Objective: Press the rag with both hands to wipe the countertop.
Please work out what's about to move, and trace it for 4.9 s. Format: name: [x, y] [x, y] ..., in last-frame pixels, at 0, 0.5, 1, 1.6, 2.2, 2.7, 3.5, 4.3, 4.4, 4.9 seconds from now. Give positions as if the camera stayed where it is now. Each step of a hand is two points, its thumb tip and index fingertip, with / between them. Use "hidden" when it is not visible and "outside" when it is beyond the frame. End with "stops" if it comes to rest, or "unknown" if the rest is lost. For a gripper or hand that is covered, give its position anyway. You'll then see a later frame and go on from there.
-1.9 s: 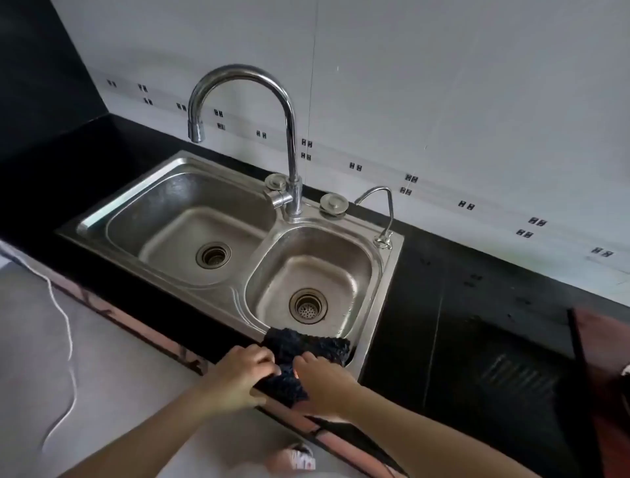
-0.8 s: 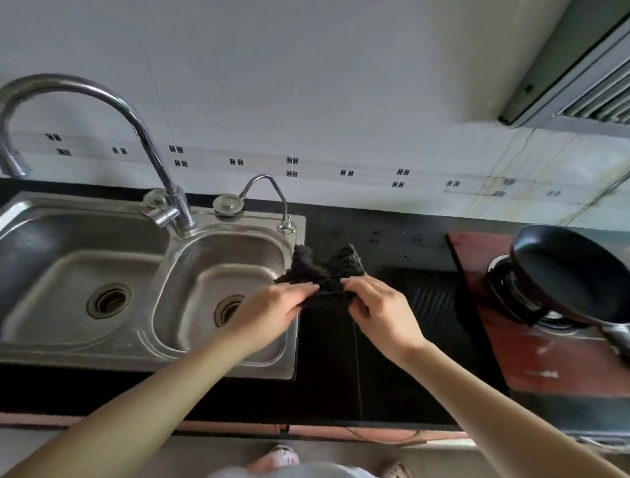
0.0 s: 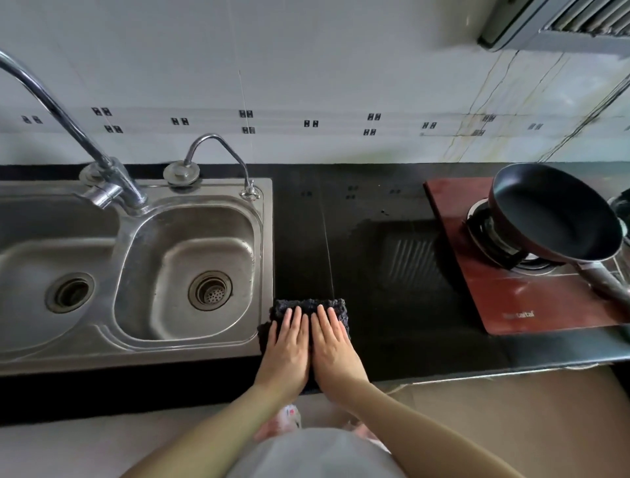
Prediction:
dark fluffy rag: [306, 327] [306, 322] [306, 311] [305, 293] [303, 260] [302, 227] [300, 176] [322, 178] [322, 178] [322, 188]
left hand: [301, 353]/[301, 327] [304, 343]/[303, 316] [306, 328]/[304, 304] [304, 308]/[305, 286] [302, 274]/[302, 253] [302, 239]/[300, 217] [301, 183]/[298, 164] [322, 187]/[317, 165] [323, 189]/[318, 166] [322, 202]/[318, 175]
right hand: [309, 351]/[314, 312] [309, 355]/[313, 313] [307, 338]/[310, 302] [306, 311]/[309, 280] [304, 278]/[307, 248] [300, 246]/[304, 216] [300, 189]/[302, 164] [325, 188]/[324, 165] [325, 188]/[324, 165] [323, 200]/[325, 174]

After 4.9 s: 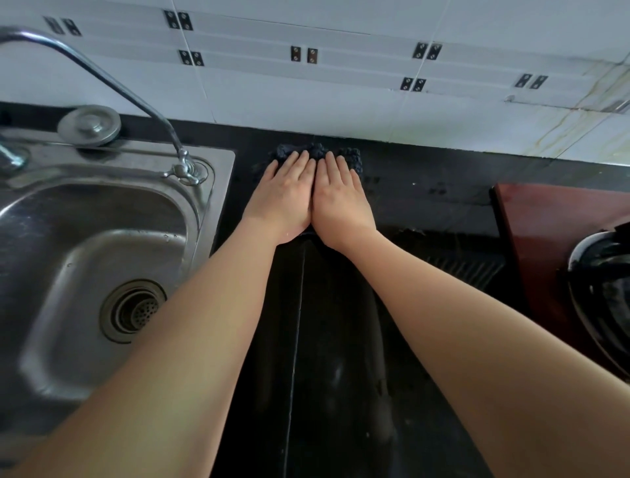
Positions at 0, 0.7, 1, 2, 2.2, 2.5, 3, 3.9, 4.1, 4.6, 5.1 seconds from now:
dark fluffy rag: [315, 177] [304, 243] [304, 284] [285, 443] [282, 471] [283, 474] [356, 460] [351, 357] [353, 311] [351, 205] [351, 161]
left hand: [312, 201]/[311, 154] [300, 264]/[301, 222] [298, 306]/[298, 263] outside/[279, 423] outside/[279, 450] outside/[281, 448] outside/[358, 446] [357, 390]/[346, 338] [361, 339]/[350, 291] [357, 222]/[353, 184] [348, 170]/[348, 139]
right hand: [314, 198]/[323, 155] [310, 268]/[316, 222] [308, 314]/[314, 264] outside/[302, 425] outside/[298, 453] outside/[292, 458] outside/[369, 447] [352, 396]/[364, 336] [353, 342]/[364, 288] [351, 228]/[362, 183] [352, 175]/[358, 141]

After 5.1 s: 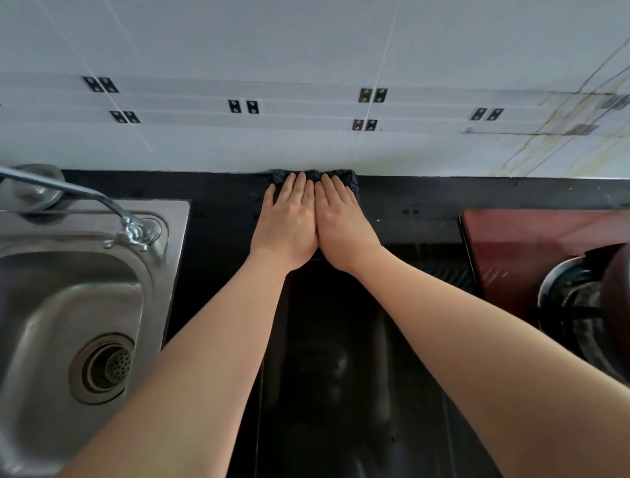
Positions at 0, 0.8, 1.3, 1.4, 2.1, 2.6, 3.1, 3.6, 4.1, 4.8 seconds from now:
dark fluffy rag: [312, 201] [335, 203] [360, 203] [359, 203] [351, 260] [345, 339] [337, 440] outside outside outside
left hand: [309, 212]/[307, 178] [339, 219]/[332, 181] [360, 213]/[356, 179] [359, 212]/[356, 180] [349, 270]/[346, 235] [345, 358]/[339, 313] [343, 472]/[334, 416] outside outside outside
right hand: [314, 216]/[318, 180] [345, 214]/[342, 179] [367, 215]/[367, 179] [368, 215]/[367, 180] [361, 277]/[362, 237] [353, 361]/[358, 315] [344, 470]/[352, 413] outside outside outside

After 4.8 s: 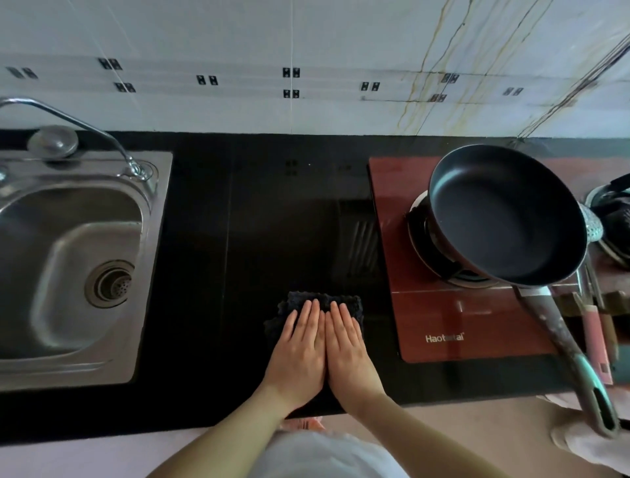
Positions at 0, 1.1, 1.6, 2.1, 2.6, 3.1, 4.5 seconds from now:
dark fluffy rag: [319, 321] [308, 178] [310, 152] [312, 151] [337, 149] [336, 152] [344, 267]
left hand: [326, 346]/[322, 315] [313, 186]/[309, 163] [311, 156]/[308, 136] [312, 155]/[308, 135] [336, 154]/[333, 135] [336, 157]/[334, 138] [356, 282]/[347, 251]
right hand: [324, 362]/[327, 317] [316, 189]/[314, 164] [317, 159]/[315, 138] [317, 157]/[313, 134] [347, 156]/[343, 134] [346, 158]/[344, 137] [357, 284]/[359, 251]

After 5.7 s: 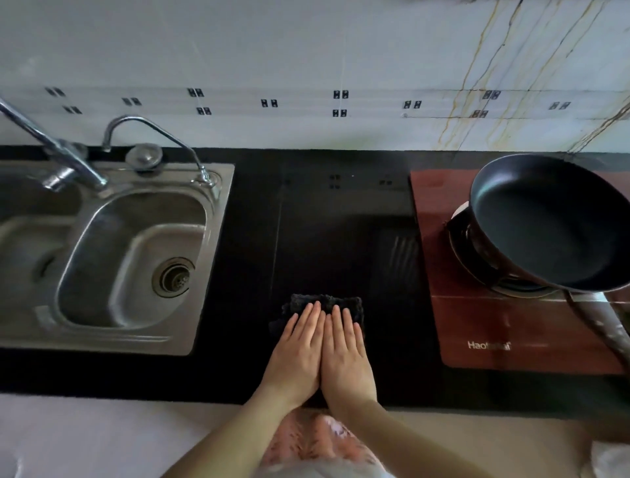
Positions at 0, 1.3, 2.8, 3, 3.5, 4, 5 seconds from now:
dark fluffy rag: [321, 323] [386, 276] [359, 224] [381, 224] [291, 202] [269, 189] [306, 164]
left hand: [323, 346]/[321, 312] [398, 292]/[395, 260] [364, 232]/[365, 208] [388, 234]/[388, 212] [291, 210]/[291, 185] [268, 204]/[267, 185] [302, 168]/[305, 147]
right hand: [322, 358]/[330, 314] [399, 301]/[403, 265] [374, 243]/[372, 211] [396, 250]/[396, 216] [294, 214]/[297, 182] [275, 201]/[275, 174] [308, 167]/[309, 146]

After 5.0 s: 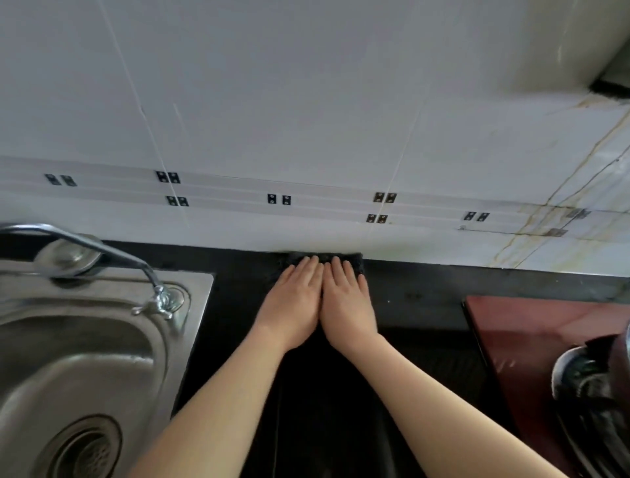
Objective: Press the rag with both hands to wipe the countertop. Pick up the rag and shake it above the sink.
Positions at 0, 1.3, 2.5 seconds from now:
dark fluffy rag: [322, 281] [233, 357] outside
left hand: [317, 288]/[322, 256] [209, 401]/[242, 358] unknown
right hand: [326, 285]/[327, 254] [262, 403]/[258, 403] unknown

